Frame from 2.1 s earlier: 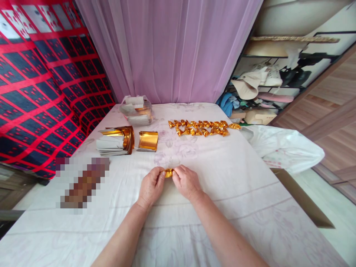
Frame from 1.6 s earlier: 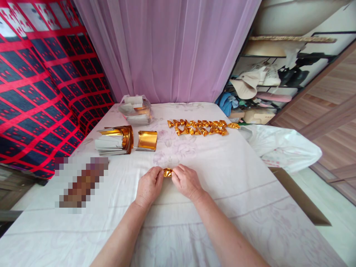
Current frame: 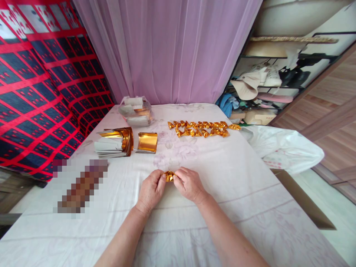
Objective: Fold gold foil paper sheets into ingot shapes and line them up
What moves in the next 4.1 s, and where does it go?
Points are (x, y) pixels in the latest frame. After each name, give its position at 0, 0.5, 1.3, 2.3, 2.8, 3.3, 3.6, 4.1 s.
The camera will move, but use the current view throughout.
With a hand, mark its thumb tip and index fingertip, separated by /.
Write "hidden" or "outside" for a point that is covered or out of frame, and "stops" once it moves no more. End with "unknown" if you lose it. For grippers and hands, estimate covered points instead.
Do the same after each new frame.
left hand: (164, 174)/(165, 179) (163, 173)/(163, 173) (158, 175)/(161, 175) (159, 171)/(160, 164) (159, 172)/(162, 169) (161, 175)/(165, 174) (161, 176)/(165, 179) (164, 178)/(168, 179)
right hand: (176, 175)/(176, 181) (175, 174)/(175, 179) (169, 181)/(174, 182) (174, 178)/(175, 184) (174, 174)/(173, 179) (174, 173)/(172, 176) (176, 176)/(174, 179) (179, 176)/(175, 178)

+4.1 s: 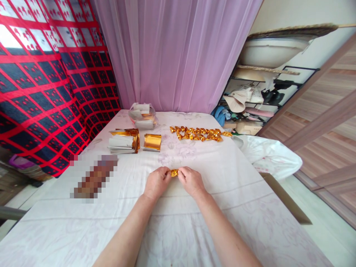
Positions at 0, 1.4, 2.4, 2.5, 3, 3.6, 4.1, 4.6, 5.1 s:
left hand: (168, 173)/(171, 174) (173, 176)/(174, 181) (173, 177)/(174, 182) (174, 177)/(173, 183) (172, 175)/(169, 182) (173, 174)/(170, 182) (173, 173)/(171, 181) (172, 172)/(171, 181) (169, 170)/(169, 177)
right hand: (181, 172)/(177, 174) (182, 176)/(182, 183) (183, 178)/(183, 183) (184, 178)/(182, 183) (182, 178)/(186, 185) (182, 177)/(187, 184) (182, 176)/(187, 183) (182, 176)/(187, 183) (184, 174)/(183, 179)

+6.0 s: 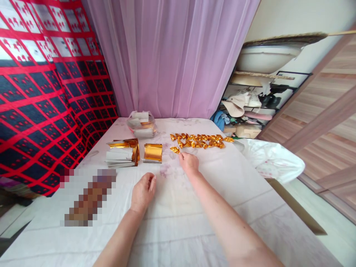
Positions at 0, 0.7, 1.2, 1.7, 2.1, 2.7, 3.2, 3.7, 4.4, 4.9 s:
smartphone: (90, 199) (90, 199) (90, 199) (92, 195) (91, 195) (97, 193) (91, 190) (87, 193) (88, 193) (86, 199)
left hand: (155, 176)/(155, 179) (152, 175)/(153, 181) (151, 174)/(153, 179) (110, 187)/(99, 181) (106, 189)/(92, 183) (83, 186)/(109, 178) (87, 181)/(101, 179) (100, 188)/(89, 181) (104, 187)/(93, 181) (147, 177)/(148, 170)

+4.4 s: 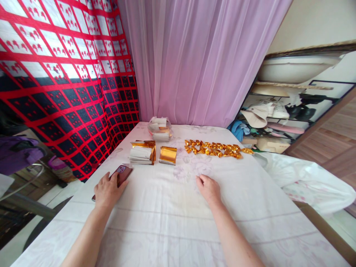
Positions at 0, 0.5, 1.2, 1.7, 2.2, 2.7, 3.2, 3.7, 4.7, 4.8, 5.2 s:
gold foil sheet: (168, 155) (168, 155) (168, 155) (168, 158) (168, 159) (184, 159) (205, 176) (201, 186) (194, 199) stops
left hand: (126, 179)/(118, 173) (162, 176)/(163, 169) (160, 174)/(161, 169) (159, 174)/(160, 170) (159, 173)/(159, 170) (159, 173)/(159, 170) (180, 188)/(185, 181) (191, 195)/(196, 188) (186, 202)/(189, 206) (186, 203)/(189, 198) (196, 219)/(200, 207)
right hand: (197, 177)/(199, 184) (186, 171)/(184, 166) (173, 165)/(170, 165) (172, 168)/(172, 168) (175, 169)/(172, 170) (193, 165)/(190, 166) (209, 186)/(208, 188) (203, 197)/(199, 201) (203, 201)/(201, 202) (202, 199)/(201, 202) (200, 196)/(201, 203)

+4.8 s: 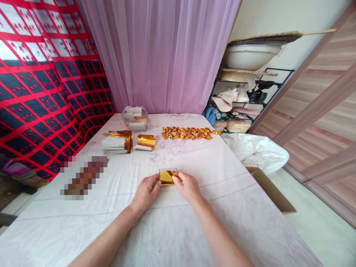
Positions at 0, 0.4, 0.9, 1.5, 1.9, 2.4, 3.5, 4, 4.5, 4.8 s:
left hand: (159, 182)/(163, 177) (168, 193)/(172, 183) (172, 197)/(176, 183) (171, 194)/(175, 184) (166, 186)/(169, 177) (160, 172)/(159, 171) (159, 174)/(159, 176) (159, 174)/(158, 176) (159, 175)/(159, 177) (159, 176)/(161, 174)
right hand: (175, 176)/(174, 179) (173, 175)/(175, 180) (178, 176)/(176, 169) (177, 174)/(176, 173) (178, 173)/(177, 165) (176, 173)/(175, 167) (176, 172)/(174, 170) stops

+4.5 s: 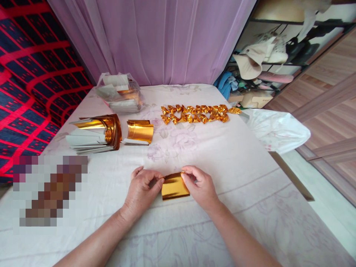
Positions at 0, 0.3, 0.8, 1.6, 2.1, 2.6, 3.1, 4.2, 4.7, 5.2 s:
left hand: (161, 179)/(161, 181) (161, 179)/(163, 177) (160, 178)/(163, 173) (162, 178)/(165, 178) (162, 183)/(165, 178) (163, 185)/(165, 177) (164, 186)/(165, 178) (166, 189)/(165, 178) stops
right hand: (185, 174)/(181, 171) (184, 175)/(180, 170) (183, 173)/(180, 166) (183, 173)/(179, 167) (183, 173)/(177, 175) (179, 176)/(177, 175) (178, 182)/(177, 175) (177, 191)/(175, 175) (189, 191)/(177, 177) (184, 185)/(180, 188)

